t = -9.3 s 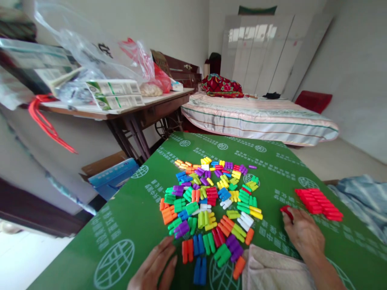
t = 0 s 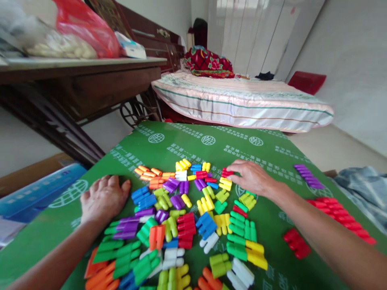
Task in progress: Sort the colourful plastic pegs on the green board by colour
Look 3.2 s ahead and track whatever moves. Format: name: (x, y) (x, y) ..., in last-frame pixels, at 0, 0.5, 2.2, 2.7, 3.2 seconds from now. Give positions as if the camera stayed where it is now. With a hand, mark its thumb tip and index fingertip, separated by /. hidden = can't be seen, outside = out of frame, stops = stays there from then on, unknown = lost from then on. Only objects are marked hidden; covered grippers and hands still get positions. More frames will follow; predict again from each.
single purple peg: hidden (205, 178) hidden hidden (243, 176)
right hand: (229, 177)/(226, 174) (209, 182)/(206, 182) unknown

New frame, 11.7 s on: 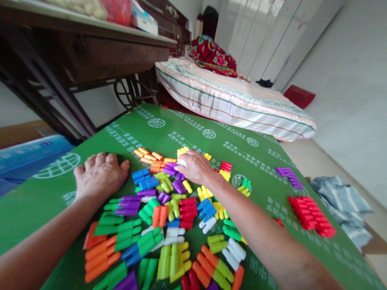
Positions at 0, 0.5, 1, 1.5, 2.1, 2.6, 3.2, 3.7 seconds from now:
purple three-peg block: (171, 168) (171, 168) (170, 174) (179, 172) (226, 162) (233, 168) (244, 179) (244, 179)
small purple peg block: (164, 197) (164, 197) (164, 197) (164, 197) (164, 197) (164, 197) (149, 198) (192, 178)
right hand: (176, 168)/(180, 165) (187, 166)/(184, 164) (172, 177)/(170, 176) (184, 174)/(177, 170) (231, 161)/(227, 157) unknown

